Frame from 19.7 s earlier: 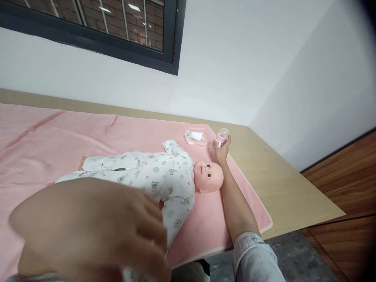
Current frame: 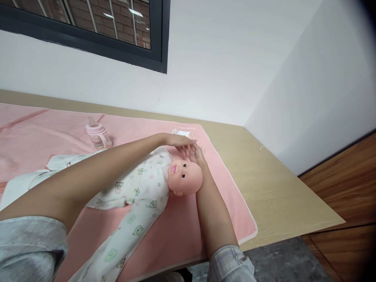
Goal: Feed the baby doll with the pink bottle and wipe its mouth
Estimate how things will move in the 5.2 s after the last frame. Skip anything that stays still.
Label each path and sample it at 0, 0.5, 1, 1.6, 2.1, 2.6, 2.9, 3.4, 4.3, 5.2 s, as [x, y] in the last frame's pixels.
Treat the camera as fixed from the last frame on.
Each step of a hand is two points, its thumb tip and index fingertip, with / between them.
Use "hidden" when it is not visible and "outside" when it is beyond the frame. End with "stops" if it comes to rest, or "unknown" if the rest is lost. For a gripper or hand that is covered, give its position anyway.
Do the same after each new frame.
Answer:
white folded wipe: [183, 133] [181, 143] [179, 143] [143, 144] [136, 141] [132, 140] [133, 159] [148, 172] [148, 173] [155, 166]
left hand: [200, 146]/[194, 154] [170, 115]/[173, 132] [152, 128]/[154, 135] [160, 149]/[162, 142] [157, 147]/[158, 145] [154, 143]/[156, 137] [160, 157]/[156, 160] [164, 169]/[159, 172] [163, 171]/[157, 173] [164, 164]/[167, 168]

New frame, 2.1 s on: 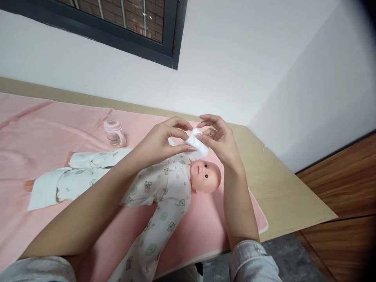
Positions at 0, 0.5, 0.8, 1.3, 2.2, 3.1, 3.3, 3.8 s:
white folded wipe: [197, 146] [199, 146] [191, 162] [189, 173] [190, 174] [191, 166] stops
left hand: [197, 149]/[194, 146] [200, 146]/[203, 141] [196, 158]/[190, 160] [191, 169]/[187, 171] [190, 170]/[186, 172] [190, 164]/[191, 167] [190, 163]/[194, 165] [193, 162]/[196, 165]
right hand: [198, 136]/[200, 118] [196, 138]/[191, 124] [204, 131]/[201, 125] [203, 147]/[202, 147] stops

